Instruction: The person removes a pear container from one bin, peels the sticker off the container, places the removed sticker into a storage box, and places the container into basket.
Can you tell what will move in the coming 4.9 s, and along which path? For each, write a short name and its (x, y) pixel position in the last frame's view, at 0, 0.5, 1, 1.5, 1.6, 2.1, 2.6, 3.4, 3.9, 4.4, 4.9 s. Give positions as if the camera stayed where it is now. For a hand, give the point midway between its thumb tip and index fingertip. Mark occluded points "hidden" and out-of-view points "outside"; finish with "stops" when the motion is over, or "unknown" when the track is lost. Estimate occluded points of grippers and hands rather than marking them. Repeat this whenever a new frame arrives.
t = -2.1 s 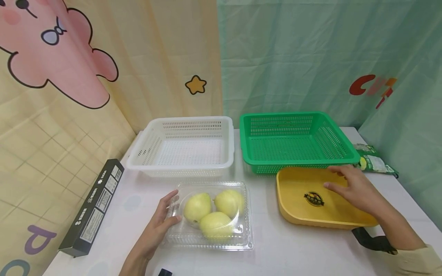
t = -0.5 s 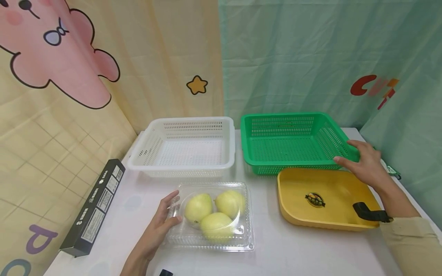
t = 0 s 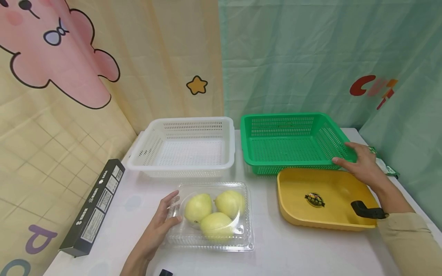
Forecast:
clear plastic container of pears: (211, 216) (211, 217) (211, 217) (211, 217) (211, 217) (211, 217) (212, 216) (214, 216) (212, 209) (212, 195) (214, 172)
left hand: (178, 205) (178, 204) (177, 204) (177, 204) (177, 204) (177, 204) (178, 203) (180, 202) (172, 194) (169, 179) (168, 163)
right hand: (342, 150) (340, 151) (341, 151) (342, 153) (342, 153) (341, 153) (344, 153) (351, 156) (353, 153) unknown

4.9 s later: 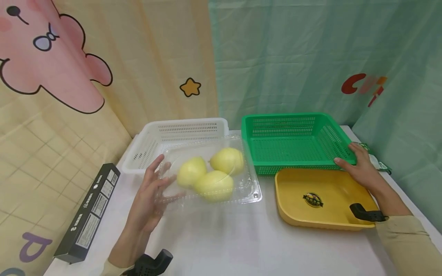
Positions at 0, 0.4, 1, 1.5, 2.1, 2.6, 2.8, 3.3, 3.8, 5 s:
clear plastic container of pears: (209, 173) (216, 159) (234, 143) (252, 137) (268, 133) (279, 131) (283, 130) (290, 133) (292, 138) (294, 143)
left hand: (162, 166) (172, 153) (193, 136) (211, 127) (230, 120) (243, 117) (248, 116) (259, 117) (265, 122) (269, 129)

